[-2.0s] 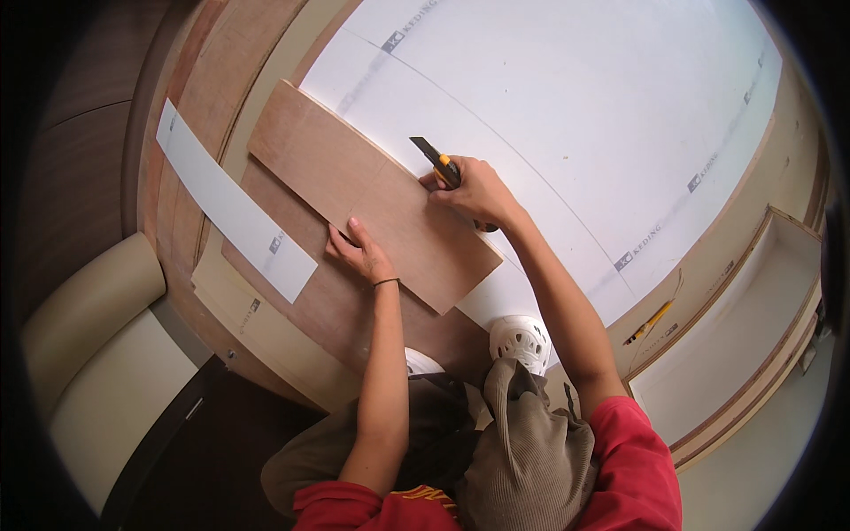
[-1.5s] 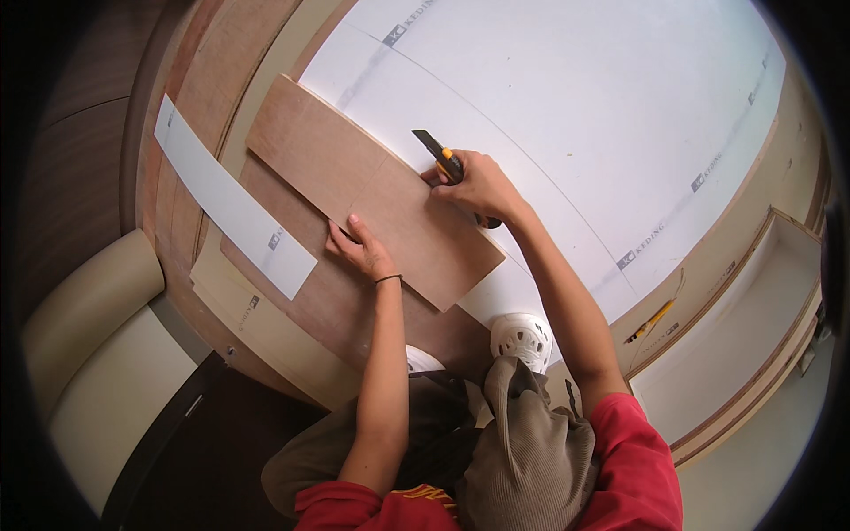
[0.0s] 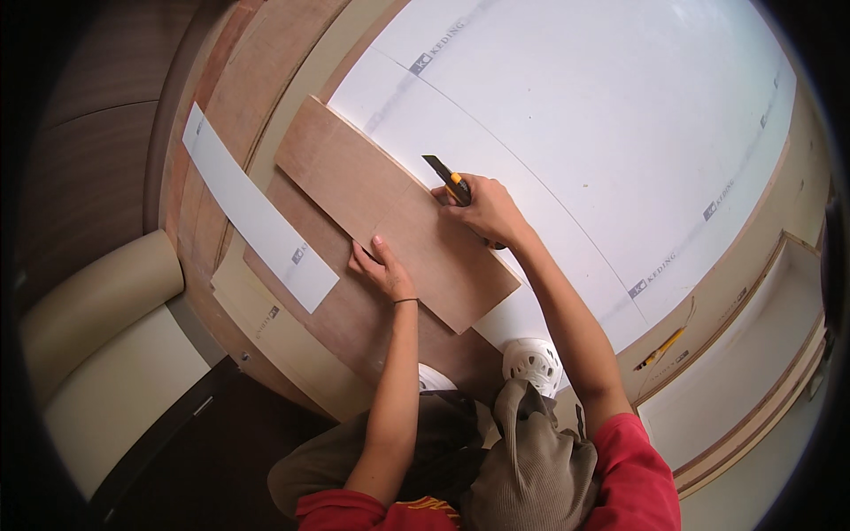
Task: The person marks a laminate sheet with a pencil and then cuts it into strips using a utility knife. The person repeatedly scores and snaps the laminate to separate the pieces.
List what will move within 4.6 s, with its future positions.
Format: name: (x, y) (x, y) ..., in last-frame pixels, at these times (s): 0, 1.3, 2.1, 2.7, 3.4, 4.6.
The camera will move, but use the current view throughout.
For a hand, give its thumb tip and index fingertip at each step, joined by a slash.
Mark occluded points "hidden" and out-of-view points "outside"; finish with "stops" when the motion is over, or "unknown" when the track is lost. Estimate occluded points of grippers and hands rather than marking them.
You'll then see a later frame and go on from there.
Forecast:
black and yellow utility knife: (458, 187) (456, 186) (460, 184) (483, 116) (356, 116) (376, 106)
rectangular plywood board: (392, 215) (393, 215) (394, 214) (389, 215) (380, 200) (379, 200)
right hand: (450, 208)/(444, 197) (447, 207)/(442, 196) (447, 209)/(444, 195) (471, 129)/(486, 124) (363, 128)/(370, 118) (353, 138)/(378, 118)

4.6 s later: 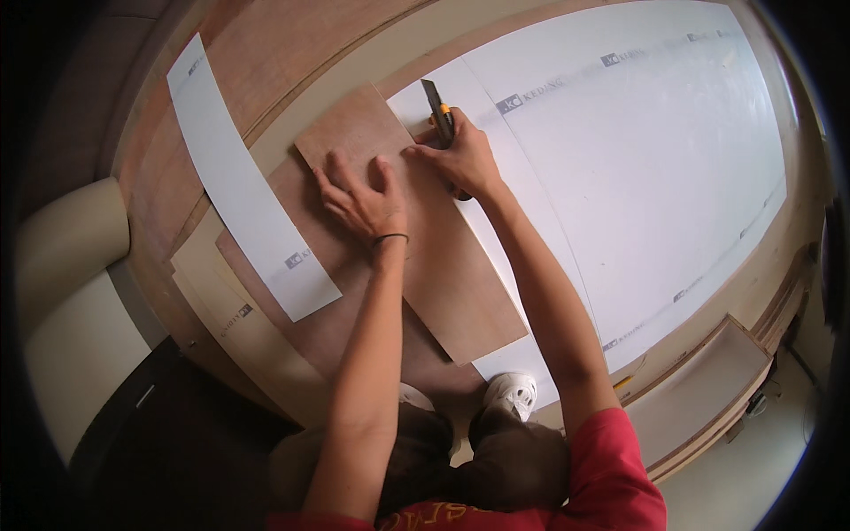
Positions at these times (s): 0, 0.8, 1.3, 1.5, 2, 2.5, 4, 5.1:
black and yellow utility knife: (444, 123) (441, 118) (443, 117) (438, 117) (442, 121) (442, 127) (427, 150) (529, 333)
left hand: (377, 161)/(328, 153) (364, 191)/(320, 184) (368, 191)/(322, 184) (363, 191)/(316, 185) (364, 166)/(329, 152) (368, 176)/(342, 156) (367, 169)/(341, 150) (364, 167)/(339, 150)
right hand: (408, 151)/(437, 136) (413, 147)/(434, 126) (414, 147)/(434, 125) (408, 149)/(430, 127) (413, 152)/(435, 129) (428, 141)/(446, 133) (429, 167)/(440, 162) (532, 344)/(538, 341)

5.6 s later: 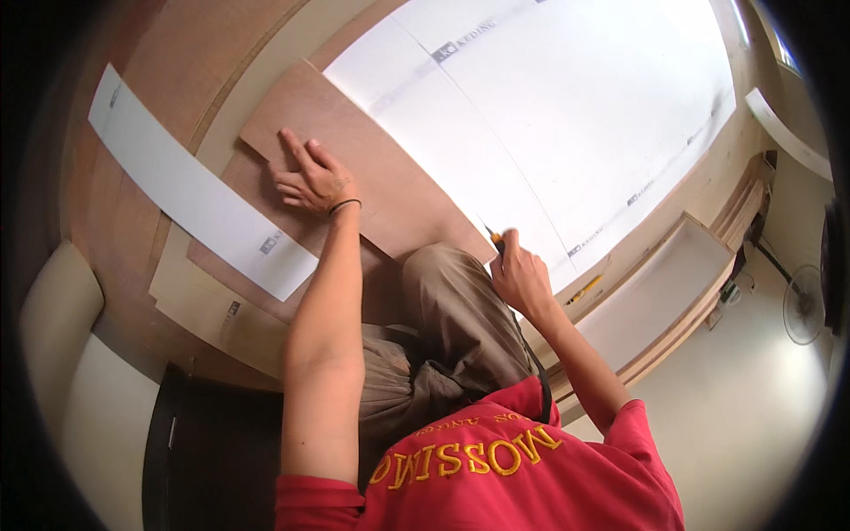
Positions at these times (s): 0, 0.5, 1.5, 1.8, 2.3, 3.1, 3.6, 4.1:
black and yellow utility knife: (498, 242) (350, 85) (454, 198) (496, 248) (482, 224) (343, 82) (377, 114) (493, 241)
right hand: (501, 255)/(504, 241) (365, 101)/(369, 91) (459, 209)/(465, 201) (504, 258)/(505, 249) (486, 236)/(490, 227) (353, 97)/(362, 88) (386, 131)/(393, 121) (502, 255)/(504, 248)

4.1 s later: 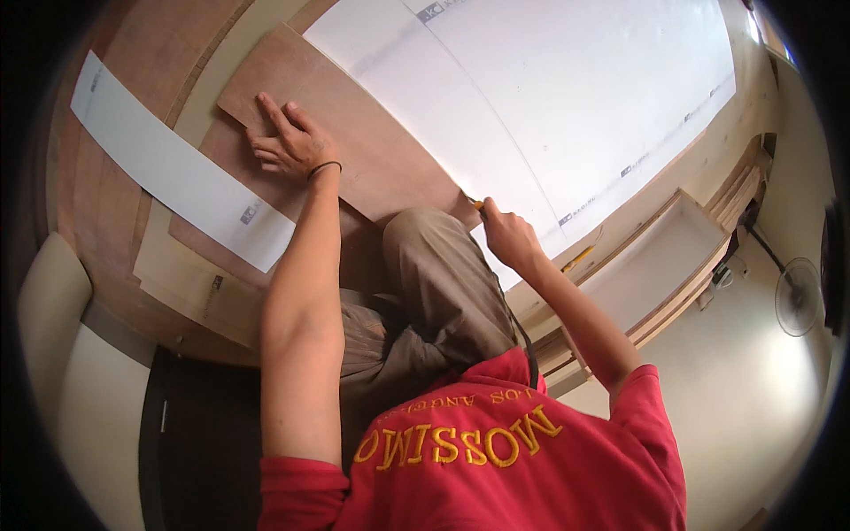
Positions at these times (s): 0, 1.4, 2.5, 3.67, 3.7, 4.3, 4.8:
black and yellow utility knife: (479, 207) (323, 48) (490, 221) (320, 51) (322, 51) (469, 195) (491, 214)
right hand: (489, 222)/(491, 215) (338, 66)/(343, 55) (494, 231)/(500, 224) (339, 70)/(340, 56) (340, 72)/(342, 58) (478, 205)/(478, 196) (495, 222)/(498, 214)

